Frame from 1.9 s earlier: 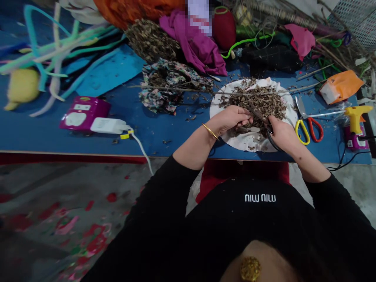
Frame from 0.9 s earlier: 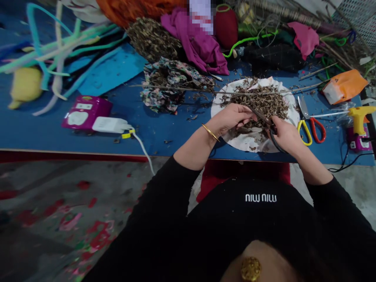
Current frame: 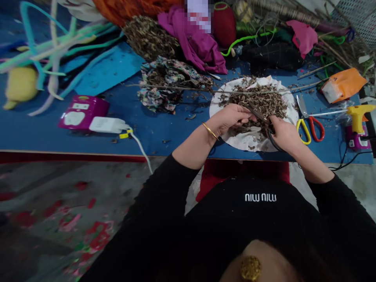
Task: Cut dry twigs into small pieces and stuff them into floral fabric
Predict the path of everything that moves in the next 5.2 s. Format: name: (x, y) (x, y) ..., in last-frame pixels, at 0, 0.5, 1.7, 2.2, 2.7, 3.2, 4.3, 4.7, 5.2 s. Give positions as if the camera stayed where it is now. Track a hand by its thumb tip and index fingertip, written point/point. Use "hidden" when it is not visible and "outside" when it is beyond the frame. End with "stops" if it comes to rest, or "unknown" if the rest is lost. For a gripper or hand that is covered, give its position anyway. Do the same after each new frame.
black-handled scissors: (266, 126) (266, 124) (268, 125) (267, 125) (266, 124) (274, 123) (266, 125) (265, 124) (275, 118)
left hand: (250, 119)/(255, 122) (248, 116)/(254, 119) (251, 115)/(250, 120) (250, 115)/(251, 119) (250, 117)/(251, 121) (248, 108)/(249, 111) (249, 116)/(252, 119) (250, 117)/(253, 119) (253, 115)/(250, 117)
right hand: (268, 129)/(268, 124) (270, 129)/(269, 122) (270, 130)/(269, 126) (271, 130)/(269, 126) (270, 130)/(269, 126) (270, 129)/(273, 126) (270, 131)/(268, 124) (269, 130)/(268, 125) (270, 127)/(276, 116)

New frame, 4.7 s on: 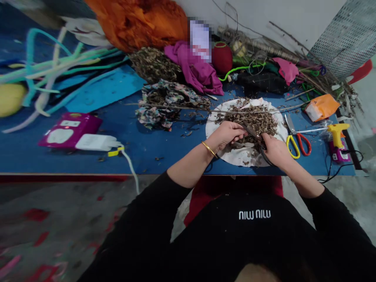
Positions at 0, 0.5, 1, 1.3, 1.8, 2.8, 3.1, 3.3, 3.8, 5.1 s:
black-handled scissors: (258, 142) (265, 137) (270, 140) stops
short dry twig: hidden hidden (254, 98) (263, 110) (268, 115) (262, 93) (256, 95) (259, 95) hidden hidden
left hand: (244, 134)/(247, 136) (247, 133)/(245, 135) (256, 51)/(249, 66) (258, 68)/(252, 80) (259, 102)/(257, 109) (253, 106)/(255, 110) (252, 112)/(250, 115) (251, 112)/(249, 116) (256, 114)/(253, 119) (250, 113)/(252, 116)
right hand: (262, 145)/(261, 141) (263, 143)/(268, 132) (266, 147)/(262, 129) (272, 134)/(269, 127) (277, 126)/(272, 131) (254, 108)/(251, 111) (255, 111)/(254, 116) (265, 110)/(260, 115) (349, 49)/(358, 38) (259, 113)/(256, 114)

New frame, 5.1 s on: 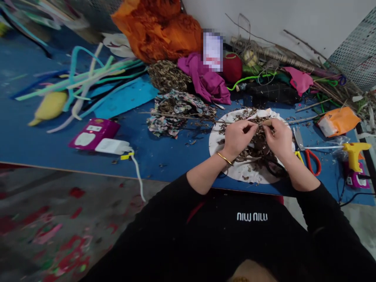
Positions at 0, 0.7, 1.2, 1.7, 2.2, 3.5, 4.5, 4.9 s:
small dry twig piece: (260, 123) (259, 123) (260, 123) (258, 124) (260, 124) (291, 151) hidden hidden
left hand: (256, 127)/(257, 129) (256, 125)/(257, 128) (258, 124)/(258, 128) (255, 125)/(257, 129) (256, 125)/(257, 130) (260, 131)/(256, 133) (243, 138)/(242, 140) (252, 145)/(250, 150)
right hand: (265, 126)/(261, 128) (264, 125)/(260, 126) (261, 124)/(261, 126) (261, 125)/(260, 127) (264, 125)/(261, 128) (291, 152)/(290, 150) (267, 160)/(272, 144) (263, 163)/(267, 149)

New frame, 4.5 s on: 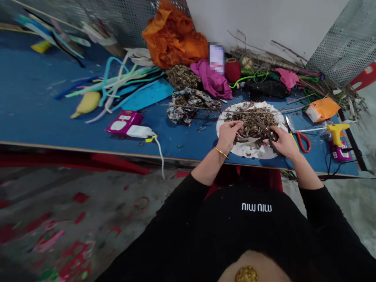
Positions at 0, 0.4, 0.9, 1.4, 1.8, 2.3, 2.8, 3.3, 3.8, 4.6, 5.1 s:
black-handled scissors: (269, 136) (265, 139) (263, 135) (293, 123) (306, 133) (305, 138) (279, 138) (276, 136) (272, 135) (275, 140) (275, 140)
left hand: (243, 123)/(243, 124) (251, 127)/(249, 130) (252, 127)/(249, 128) (264, 134)/(265, 132) (285, 152)/(283, 152) (262, 121)/(263, 123) (253, 121)/(256, 118) (242, 127)/(253, 123) (252, 122)/(253, 125) (253, 121)/(253, 123) (254, 124)/(255, 127)
right hand: (264, 139)/(267, 128) (261, 142)/(264, 132) (265, 143)/(261, 135) (284, 128)/(283, 124) (295, 136)/(294, 133) (294, 140)/(294, 137) (273, 142)/(281, 135) (273, 142)/(283, 133) (271, 143)/(277, 132) (258, 124)/(255, 125) (265, 120)/(264, 122)

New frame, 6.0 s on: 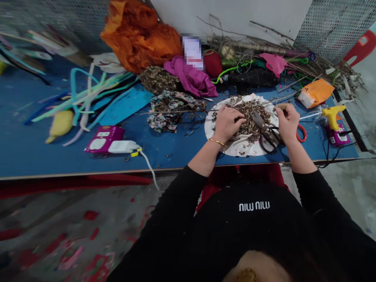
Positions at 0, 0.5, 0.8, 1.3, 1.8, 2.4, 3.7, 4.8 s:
red and yellow handled scissors: (296, 132) (296, 132) (296, 132) (289, 126) (309, 138) (318, 124) (307, 93) (307, 93)
long dry branch: (216, 110) (216, 110) (216, 110) (216, 110) (216, 110) (216, 110) (221, 108) (215, 93)
left hand: (244, 119)/(244, 121) (248, 119)/(248, 122) (249, 118)/(249, 121) (264, 121)/(263, 124) (281, 118)/(284, 119) (272, 118)/(273, 120) (229, 111)/(231, 111) (226, 92)/(228, 95)
right hand: (279, 107)/(274, 110) (369, 117)/(374, 107) (315, 119)/(316, 119) (289, 136)/(292, 122) (305, 150)/(313, 137) (309, 134)/(320, 125) (281, 96)/(277, 98) (271, 103)/(270, 101)

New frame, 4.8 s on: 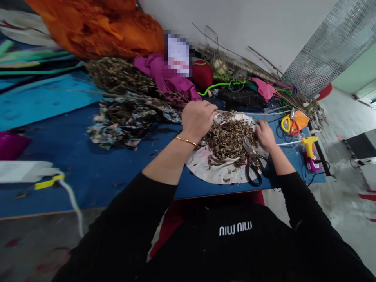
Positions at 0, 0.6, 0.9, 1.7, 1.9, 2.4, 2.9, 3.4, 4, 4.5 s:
long dry branch: (203, 110) (202, 108) (201, 101) (193, 93) (192, 93) (190, 93) (192, 92) (201, 101) (211, 101) (210, 99)
left hand: (216, 111)/(218, 113) (215, 109)/(217, 111) (209, 103)/(216, 103) (204, 93)/(211, 97) (204, 94)/(212, 95) (203, 95)/(213, 92) (202, 94)/(210, 95) (214, 106)/(220, 105) (229, 116)/(223, 115) (208, 93)/(209, 92)
right hand: (259, 126)/(257, 123) (259, 121)/(255, 119) (262, 120)/(257, 118) (234, 108)/(230, 105) (229, 113)/(227, 112) (219, 107)/(216, 104) (223, 117)/(219, 115) (247, 113)/(244, 108) (251, 113)/(246, 111) (252, 112)/(247, 110)

